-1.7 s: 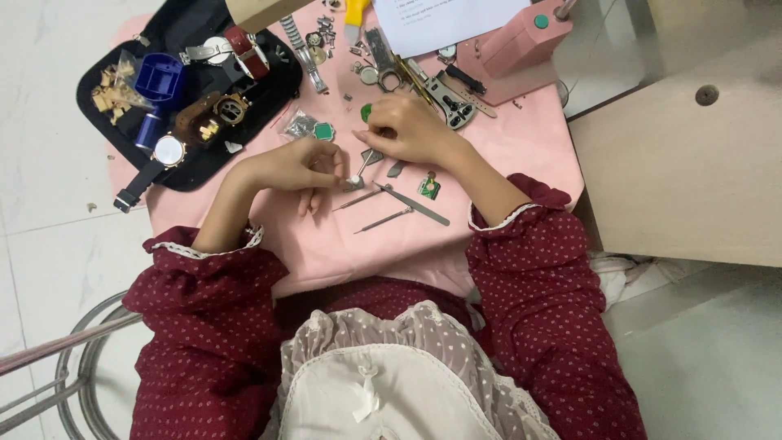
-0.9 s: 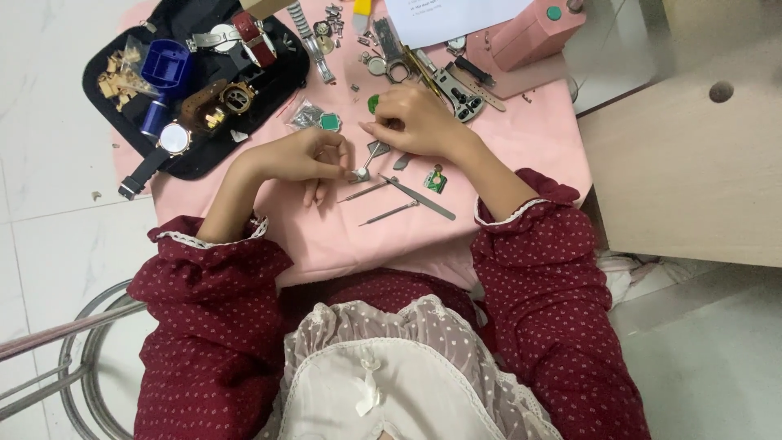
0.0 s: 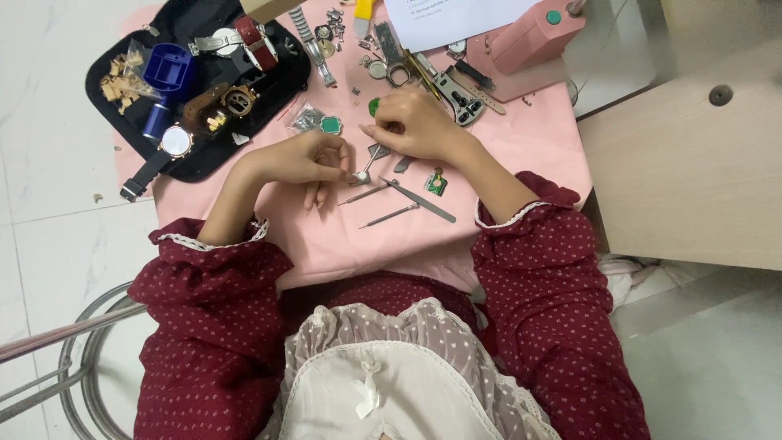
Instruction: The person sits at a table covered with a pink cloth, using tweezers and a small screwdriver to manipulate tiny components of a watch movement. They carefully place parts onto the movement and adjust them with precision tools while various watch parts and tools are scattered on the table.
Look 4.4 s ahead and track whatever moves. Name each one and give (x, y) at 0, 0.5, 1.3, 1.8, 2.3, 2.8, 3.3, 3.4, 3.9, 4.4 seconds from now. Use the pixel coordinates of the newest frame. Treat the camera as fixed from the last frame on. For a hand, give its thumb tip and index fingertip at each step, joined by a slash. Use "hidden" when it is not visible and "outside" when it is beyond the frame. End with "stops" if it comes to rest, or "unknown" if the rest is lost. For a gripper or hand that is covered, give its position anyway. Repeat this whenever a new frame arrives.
thin metal tool with white cotton tip: (371, 160) (372, 160) (373, 158) (373, 156) (375, 111) (366, 116) (364, 129) stops
round green watch part with silver rim: (330, 125) (330, 125) (330, 125) (330, 125) (330, 125) (340, 136) (351, 144) stops
left hand: (348, 182)/(348, 176) (343, 175)/(350, 173) (344, 183)/(349, 179) (345, 182)/(351, 180) (317, 122)/(308, 109) (342, 146)/(326, 127) (335, 149)/(340, 135) stops
right hand: (365, 131)/(387, 137) (364, 131)/(386, 135) (368, 128)/(388, 133) (368, 125)/(390, 131) (386, 78)/(393, 98) (377, 88)/(394, 104) (367, 103)/(390, 113) stops

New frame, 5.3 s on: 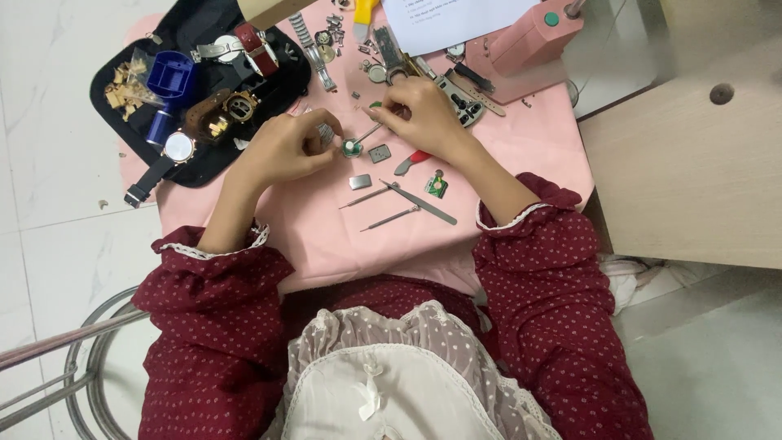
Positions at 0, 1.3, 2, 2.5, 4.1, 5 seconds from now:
left hand: (334, 151)/(338, 139) (334, 150)/(338, 139) (336, 142)/(334, 96) (340, 171)/(350, 136) (292, 301)/(328, 303) unknown

